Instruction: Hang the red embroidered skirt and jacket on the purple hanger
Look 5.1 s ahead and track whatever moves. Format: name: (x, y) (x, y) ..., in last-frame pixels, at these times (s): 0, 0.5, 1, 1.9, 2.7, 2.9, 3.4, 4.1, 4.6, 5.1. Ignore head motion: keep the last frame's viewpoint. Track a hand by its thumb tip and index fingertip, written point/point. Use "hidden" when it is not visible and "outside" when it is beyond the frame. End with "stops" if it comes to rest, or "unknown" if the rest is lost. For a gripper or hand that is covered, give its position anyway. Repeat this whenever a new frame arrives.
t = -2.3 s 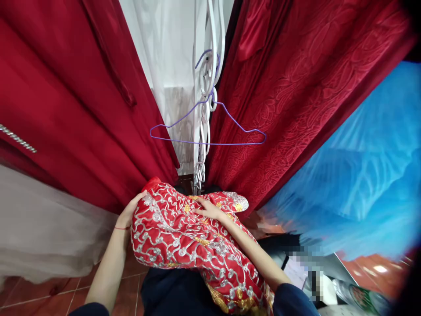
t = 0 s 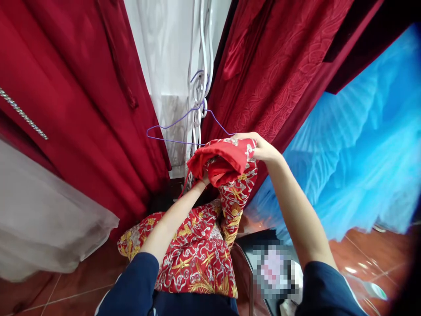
red embroidered skirt: (232, 176) (219, 157) (206, 160) (173, 157) (185, 170) (183, 190) (187, 186) (164, 174) (186, 181) (187, 176)
right hand: (238, 151)/(232, 146) (247, 135)/(240, 129) (225, 133)/(223, 131) (202, 136)/(206, 125) (220, 127)/(221, 130) (206, 138)/(209, 149) (213, 132)/(209, 143) (209, 187)/(214, 162) (241, 154)/(243, 160) (233, 143)/(231, 148)

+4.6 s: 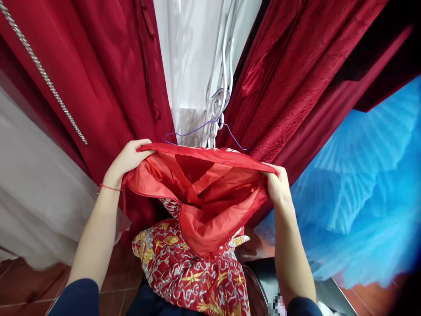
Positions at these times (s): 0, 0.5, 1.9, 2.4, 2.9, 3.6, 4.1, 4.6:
red embroidered skirt: (201, 191) (201, 186) (204, 178) (209, 178) (209, 178) (212, 177) (211, 175) (213, 173)
purple wire hanger: (210, 130) (210, 130) (210, 130) (222, 129) (220, 132) (224, 132) stops
left hand: (159, 150)/(156, 151) (162, 157)/(164, 155) (178, 131)/(174, 134) (185, 141)/(188, 136) (177, 145)/(183, 142) (177, 146)/(186, 145) (177, 146)/(186, 144) (182, 148)/(190, 144)
right hand: (258, 169)/(260, 176) (250, 157)/(247, 162) (241, 157)/(240, 161) (254, 155)/(256, 151) (261, 152)/(260, 151) unknown

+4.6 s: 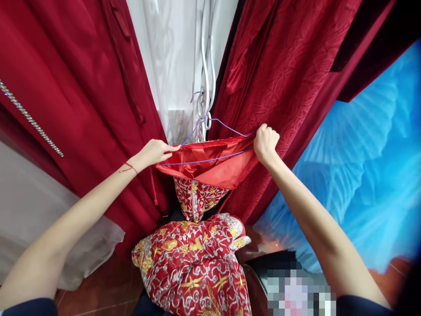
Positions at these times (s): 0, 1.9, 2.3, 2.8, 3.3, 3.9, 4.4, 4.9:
purple wire hanger: (207, 133) (202, 135) (202, 135) (201, 125) stops
right hand: (262, 132)/(260, 130) (240, 131)/(239, 128) (239, 161)/(225, 149) (212, 148)/(209, 145) (187, 138)/(191, 142) (186, 134)/(190, 140) stops

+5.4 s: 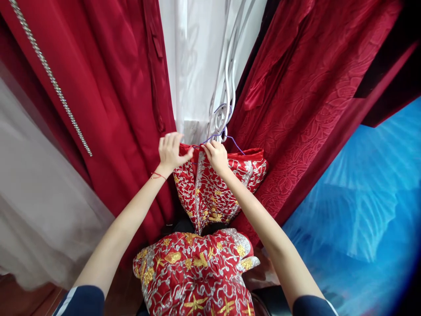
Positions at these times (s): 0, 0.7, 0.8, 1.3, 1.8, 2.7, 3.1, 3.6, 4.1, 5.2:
red embroidered skirt: (212, 186) (219, 182) stops
left hand: (191, 146)/(185, 135) (203, 150)/(200, 150) (204, 150)/(200, 151) (203, 152)/(201, 149) (192, 202)/(191, 203) (195, 200)/(195, 204) (192, 199)/(192, 203) (189, 194)/(176, 184) (186, 188)/(184, 187) (195, 164)/(202, 168)
right hand: (203, 146)/(204, 151) (200, 185)/(200, 192) (195, 190)/(197, 196) (195, 191)/(194, 198) (193, 196)/(194, 202) (195, 167)/(194, 172) (194, 156)/(192, 161) (196, 156)/(195, 158) (193, 145)/(191, 146) (198, 212)/(189, 202)

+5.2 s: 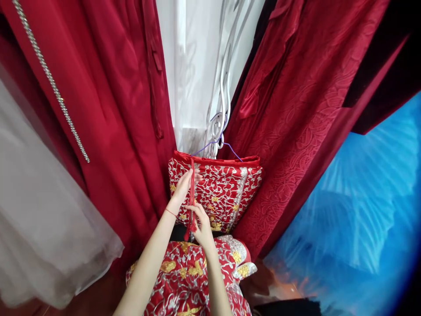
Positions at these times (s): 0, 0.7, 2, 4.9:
red embroidered skirt: (216, 189) (216, 191) (216, 191) (216, 178)
red embroidered jacket: (187, 276) (187, 276) (187, 276) (200, 255)
left hand: (192, 168)/(200, 173) (193, 193)/(195, 197) (194, 175)/(191, 172) (215, 256)/(203, 247)
right hand: (195, 218)/(186, 207) (193, 184)/(192, 183) (188, 191)/(183, 188) (182, 183)/(181, 187)

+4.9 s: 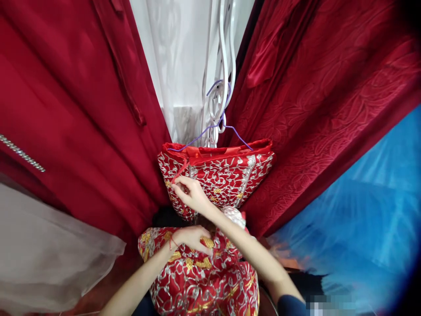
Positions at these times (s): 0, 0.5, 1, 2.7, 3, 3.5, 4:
red embroidered skirt: (216, 176) (212, 179) (216, 178) (216, 178) (214, 179) (215, 180) (208, 188)
red embroidered jacket: (201, 268) (227, 299) (211, 291) (202, 285) (182, 273) stops
left hand: (218, 261)/(205, 249) (233, 243)/(229, 241) (174, 259)/(175, 252) (218, 235)/(212, 232) (169, 184)/(174, 186) (185, 170)/(185, 170) unknown
right hand: (173, 185)/(173, 190) (184, 180)/(186, 184) (187, 183)/(189, 185) (174, 183)/(175, 188) (177, 191)/(177, 196) (191, 198)/(191, 192) (190, 153)/(185, 155)

